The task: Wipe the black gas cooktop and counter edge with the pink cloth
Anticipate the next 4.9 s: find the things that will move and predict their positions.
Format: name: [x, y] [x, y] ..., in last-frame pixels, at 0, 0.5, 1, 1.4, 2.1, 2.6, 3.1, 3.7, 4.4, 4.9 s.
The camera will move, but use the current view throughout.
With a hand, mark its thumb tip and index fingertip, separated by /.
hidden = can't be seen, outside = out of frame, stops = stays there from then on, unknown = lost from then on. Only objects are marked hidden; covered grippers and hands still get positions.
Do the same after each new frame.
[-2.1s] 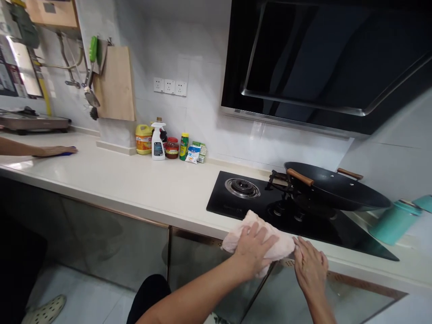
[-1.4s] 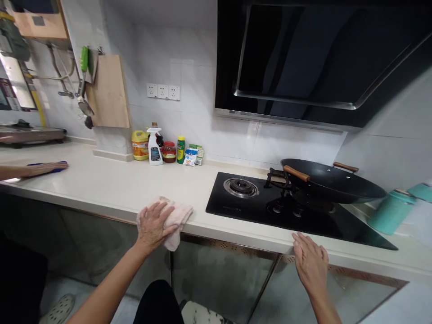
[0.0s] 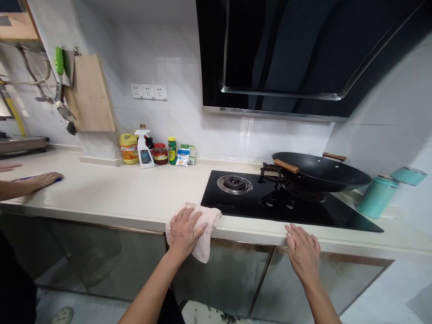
pink cloth: [198, 229] [249, 236] [261, 235] [252, 237] [242, 235] [322, 242] [221, 233] [266, 235] [283, 241] [230, 225]
left hand: [204, 222]/[202, 213] [270, 243]/[263, 223] [241, 221]/[242, 210] [195, 213]/[198, 215] stops
right hand: [289, 236]/[287, 227] [290, 237]/[288, 227] [293, 233]/[291, 226] [245, 222]/[247, 210] [241, 216]/[240, 211] [323, 221]/[326, 219] [217, 243]/[217, 215] [270, 243]/[264, 221] [278, 239]/[278, 216] [229, 207]/[233, 205]

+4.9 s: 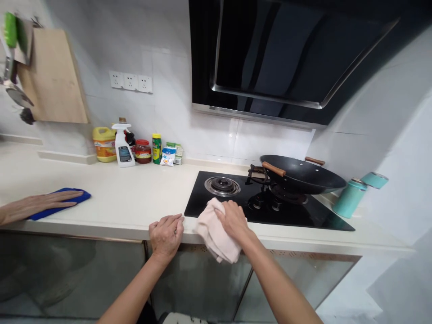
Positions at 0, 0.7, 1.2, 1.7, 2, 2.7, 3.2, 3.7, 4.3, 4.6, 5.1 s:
pink cloth: [217, 230] [238, 216] [203, 217] [234, 210] [214, 213] [249, 225] [228, 222] [225, 222] [225, 225] [211, 224] [177, 218]
left hand: [180, 220]/[186, 219] [179, 220]/[185, 220] [178, 220]/[184, 221] [178, 220]/[185, 220] [178, 219]/[184, 219] [179, 221]/[185, 218] [179, 220]/[185, 217] [209, 213]/[211, 205] [230, 221]/[231, 211] [211, 215]/[213, 209] [177, 206]/[177, 203]
right hand: [216, 211]/[220, 208] [230, 203]/[236, 198] [196, 207]/[196, 199] [233, 198]/[233, 193] [207, 202]/[209, 196] [248, 215]/[246, 208] [220, 216]/[222, 206] [241, 208]/[238, 201] [259, 226]/[257, 218] stops

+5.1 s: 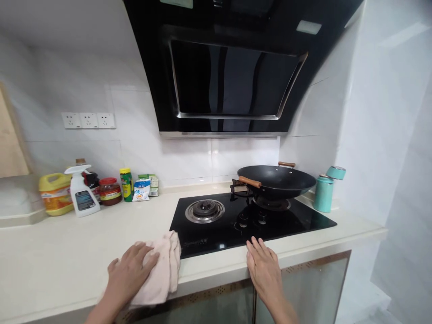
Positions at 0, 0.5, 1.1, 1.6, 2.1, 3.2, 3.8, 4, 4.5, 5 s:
pink cloth: [155, 268] [178, 264] [196, 234] [168, 232] [153, 274] [165, 232] [142, 285] [131, 297] [130, 257] [162, 220]
left hand: [153, 253]/[154, 248] [196, 253]/[189, 235] [207, 224]/[203, 216] [173, 221]/[169, 218] [158, 262]/[160, 251] [169, 221]/[169, 223] [143, 270]/[152, 256] [127, 284]/[138, 268] [134, 239]/[134, 233] [165, 209]/[163, 209]
right hand: [251, 253]/[247, 242] [251, 254]/[248, 242] [250, 257]/[248, 244] [250, 257]/[248, 244] [250, 257]/[249, 244] [251, 258]/[249, 246] [251, 259]/[249, 246] [251, 260]/[249, 248] [254, 260]/[249, 250] [257, 265]/[250, 257]

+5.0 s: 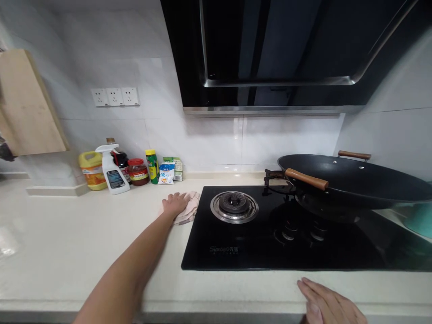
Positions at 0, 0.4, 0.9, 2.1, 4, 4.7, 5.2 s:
pink cloth: [184, 207] [184, 225] [175, 295] [143, 290] [187, 236] [227, 237] [245, 251]
left hand: [187, 195]/[186, 194] [189, 214]/[191, 208] [179, 284]/[187, 260] [130, 285]/[137, 264] [188, 218]/[188, 219] [246, 228]/[238, 214] [268, 247]/[259, 227]

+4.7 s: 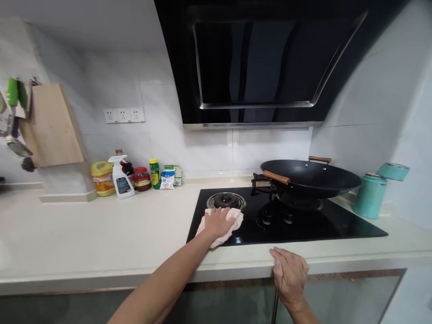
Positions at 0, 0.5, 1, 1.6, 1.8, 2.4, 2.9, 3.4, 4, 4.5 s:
pink cloth: [221, 226] [235, 234] [219, 253] [178, 255] [187, 256] [248, 257] [213, 259] [242, 258] [361, 249] [308, 232]
left hand: [235, 217]/[230, 208] [251, 228]/[246, 216] [229, 256]/[230, 239] [182, 252]/[181, 243] [194, 256]/[191, 244] [278, 283]/[263, 240] [183, 235]/[183, 230] [182, 237]/[182, 237] stops
right hand: [279, 261]/[271, 251] [278, 261]/[271, 250] [279, 262]/[273, 251] [279, 262]/[272, 251] [279, 261]/[272, 250] [273, 251]/[266, 242] [197, 275]/[204, 244] [236, 258]/[238, 238] [362, 233]/[368, 226] [301, 226]/[305, 226]

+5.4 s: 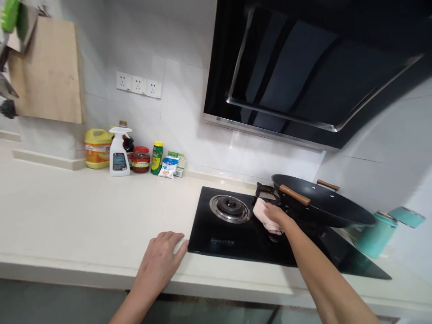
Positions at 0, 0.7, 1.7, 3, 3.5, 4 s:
pink cloth: [266, 216] [242, 224] [289, 236] [282, 275] [196, 271] [298, 283]
left hand: [184, 242]/[184, 239] [185, 242]/[184, 239] [185, 241]/[184, 240] [187, 242]/[185, 239] [177, 226]/[180, 234] [182, 235]/[181, 240]
right hand: [262, 208]/[263, 204] [230, 232]/[237, 224] [286, 219]/[283, 219] [280, 275]/[266, 255] [173, 284]/[177, 262] [284, 267]/[281, 258]

